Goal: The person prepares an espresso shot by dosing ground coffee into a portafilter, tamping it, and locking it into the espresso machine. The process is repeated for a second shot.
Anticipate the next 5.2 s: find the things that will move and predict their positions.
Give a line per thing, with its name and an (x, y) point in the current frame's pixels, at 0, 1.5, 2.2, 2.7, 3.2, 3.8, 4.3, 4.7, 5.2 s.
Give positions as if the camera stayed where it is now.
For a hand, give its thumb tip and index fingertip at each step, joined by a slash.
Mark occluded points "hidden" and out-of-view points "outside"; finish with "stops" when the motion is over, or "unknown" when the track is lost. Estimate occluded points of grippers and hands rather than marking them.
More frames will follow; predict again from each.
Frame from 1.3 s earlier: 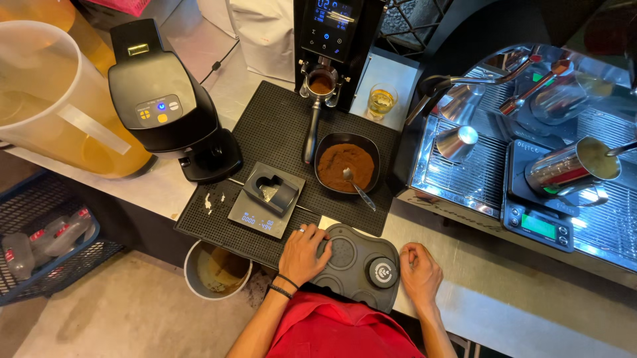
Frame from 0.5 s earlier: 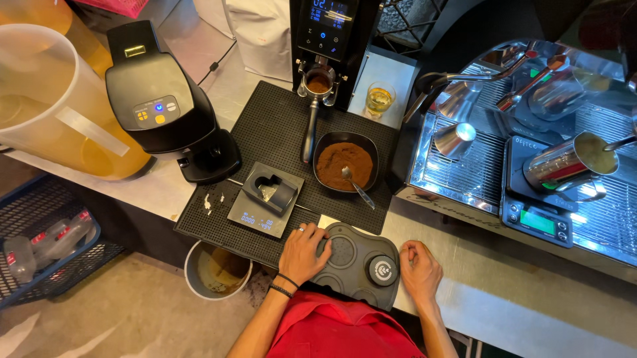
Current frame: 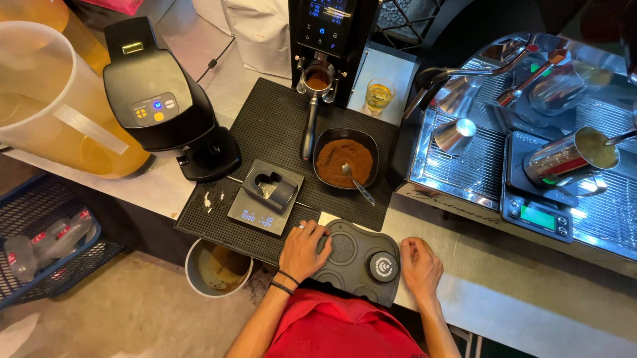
black-handled portafilter: (314, 100) (314, 100) (316, 101) (308, 152) (285, 196) stops
metal dosing ring: (317, 78) (317, 78) (317, 79) (301, 128) (266, 178) stops
metal spoon: (356, 183) (356, 183) (356, 183) (356, 183) (356, 183) (356, 183) (354, 183) (361, 185) (350, 171)
left hand: (329, 238)/(326, 236) (331, 239)/(326, 236) (329, 237)/(321, 237) (306, 237)/(305, 238) (282, 261)/(279, 262) (296, 266)/(290, 261) stops
right hand: (406, 244)/(405, 246) (321, 151)/(327, 141) (307, 121)/(321, 131) (311, 178)/(315, 186) (296, 215)/(305, 223) (332, 210)/(334, 203) (354, 203)/(353, 204) (365, 200)/(374, 197) (346, 172)/(344, 168)

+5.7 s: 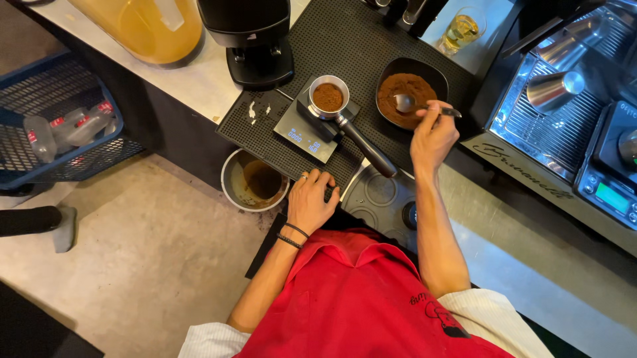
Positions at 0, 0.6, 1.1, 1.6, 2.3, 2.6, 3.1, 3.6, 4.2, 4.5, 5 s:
black-handled portafilter: (342, 121) (342, 121) (342, 121) (342, 121) (342, 121) (342, 121) (345, 119) (374, 225) (354, 238) stops
metal dosing ring: (328, 94) (328, 94) (328, 94) (328, 94) (328, 94) (328, 94) (329, 91) (381, 200) (372, 221) (372, 224) (386, 206)
metal spoon: (424, 106) (417, 108) (428, 110) (400, 92) (429, 115) (413, 118) (419, 121) stops
left hand: (336, 189)/(331, 188) (336, 190)/(330, 188) (336, 190)/(330, 189) (336, 190)/(331, 188) (336, 190)/(329, 189) (336, 191)/(329, 189) (338, 192)/(331, 189) (372, 238)/(369, 255) (353, 247)/(356, 261) (355, 245)/(354, 262) (351, 244)/(348, 260)
right hand: (436, 105)/(426, 107) (425, 108)/(417, 107) (443, 109)/(431, 108) (421, 86)/(402, 88) (439, 114)/(431, 113) (427, 127)/(435, 121) (354, 146)/(365, 158) (365, 257)/(360, 267) (355, 238)/(384, 203) (354, 238)/(378, 207) (367, 215)/(391, 190)

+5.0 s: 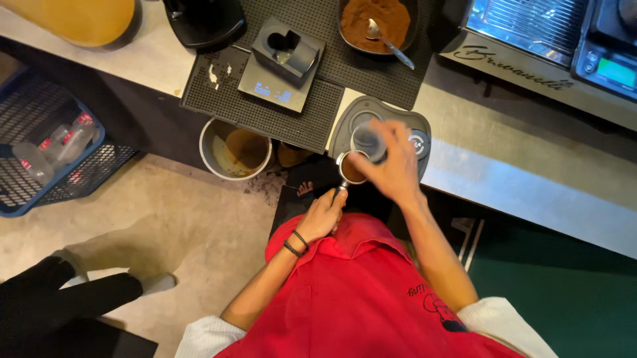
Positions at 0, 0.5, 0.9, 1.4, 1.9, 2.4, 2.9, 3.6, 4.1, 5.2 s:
black-handled portafilter: (345, 184) (347, 183) (345, 186) (346, 185) (345, 184) (350, 183) (286, 131) (205, 25) (205, 25) (421, 170)
metal dosing ring: (367, 142) (368, 129) stops
round black coffee distributor with white logo: (418, 145) (408, 149) (364, 166) (361, 164) (372, 163) (410, 149) stops
left hand: (343, 191)/(344, 208) (342, 190)/(347, 205) (343, 192)/(346, 206) (342, 191)/(344, 204) (343, 190)/(344, 206) (346, 189)/(356, 190) (285, 163)/(299, 151) (242, 151)/(248, 144) (251, 141)/(258, 135) (444, 142)/(433, 127)
right hand: (349, 156)/(370, 124) (392, 161)/(408, 130) (354, 185)/(351, 150) (348, 165)/(380, 159) (356, 174)/(362, 145) (367, 195)/(370, 198) (285, 149)/(294, 164) (186, 28)/(193, 37) (196, 34)/(198, 42) (419, 188)/(409, 193)

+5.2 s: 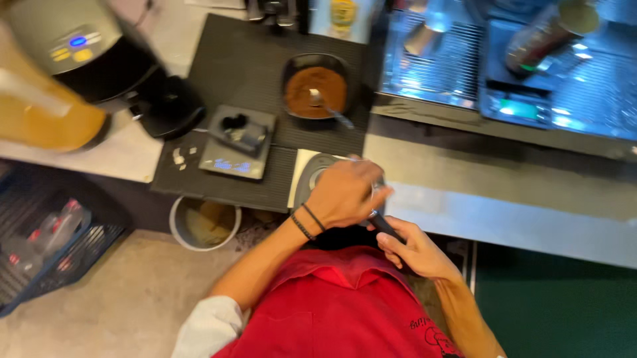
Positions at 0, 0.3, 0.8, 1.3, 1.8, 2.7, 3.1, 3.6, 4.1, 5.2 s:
black-handled portafilter: (376, 217) (453, 205) (470, 207) (498, 220) outside outside outside stops
black scale with green display: (518, 85) (518, 85) (518, 85) (518, 85) (518, 85) (518, 85) (518, 85) (518, 85) (518, 83) (627, 96)
steel pitcher: (547, 38) (547, 38) (547, 38) (547, 38) (547, 38) (547, 38) (547, 38) (547, 38) (539, 38) outside
left hand: (387, 191)/(378, 177) (438, 185)/(433, 187) (449, 168)/(434, 188) (521, 198)/(495, 191) (600, 179)/(600, 163) outside outside outside (494, 121)/(486, 89) (606, 138)/(597, 119)
right hand: (379, 233)/(371, 239) (452, 230)/(437, 225) (474, 231)/(457, 228) (505, 241)/(483, 238) outside outside outside outside (517, 134)/(542, 108) (630, 144)/outside

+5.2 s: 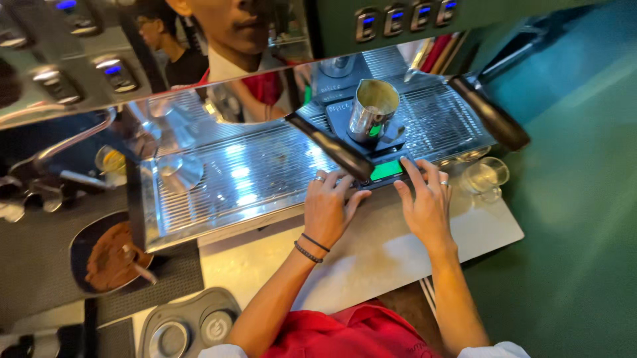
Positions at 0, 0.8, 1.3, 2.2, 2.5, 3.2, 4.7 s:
black-handled portafilter: (318, 137) (318, 137) (318, 137) (256, 158) (181, 139) (225, 156) outside
black scale with green display: (372, 145) (395, 144) (395, 144) (395, 144) (395, 144) (395, 144) hidden
steel pitcher: (373, 111) (397, 108) (397, 108) (397, 108) (397, 108) (397, 108) hidden
left hand: (369, 193)/(356, 178) (324, 198)/(321, 189) (330, 202)/(325, 186) (312, 204)/(303, 195) (322, 215)/(311, 207) (245, 333)/(249, 331) outside
right hand: (396, 183)/(403, 161) (389, 204)/(390, 195) (346, 203)/(348, 191) (236, 160)/(246, 165) (182, 121)/(190, 117) (206, 159)/(210, 154) outside

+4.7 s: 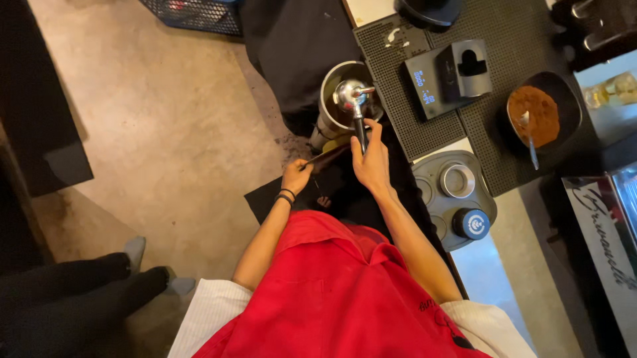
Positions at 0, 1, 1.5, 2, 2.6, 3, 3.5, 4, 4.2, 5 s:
black-handled portafilter: (357, 114) (377, 183) (374, 188) (369, 187) (375, 190) (375, 191) (414, 226) (449, 256) (453, 256) (494, 130)
metal dosing ring: (457, 180) (457, 180) (457, 180) (457, 180) (457, 180) (457, 180) (457, 180) (463, 182) (486, 222) (511, 98)
stained yellow cloth: (326, 153) (357, 154) (362, 160) (347, 170) (349, 153) (361, 166) (369, 146) hidden hidden hidden
left hand: (312, 165)/(311, 163) (359, 183)/(372, 168) (366, 167)/(362, 148) (344, 160)/(343, 159) (362, 174)/(371, 173) (360, 169)/(360, 175) (433, 162)/(432, 157) (455, 198)/(480, 184) (482, 244)/(512, 224) (438, 138)/(442, 130)
right hand: (356, 139)/(365, 122) (381, 194)/(377, 184) (377, 195)/(373, 185) (374, 200)/(371, 186) (381, 201)/(379, 190) (379, 203)/(382, 189) (409, 242)/(409, 235) (449, 277)/(446, 268) (457, 278)/(453, 269) (494, 144)/(494, 148)

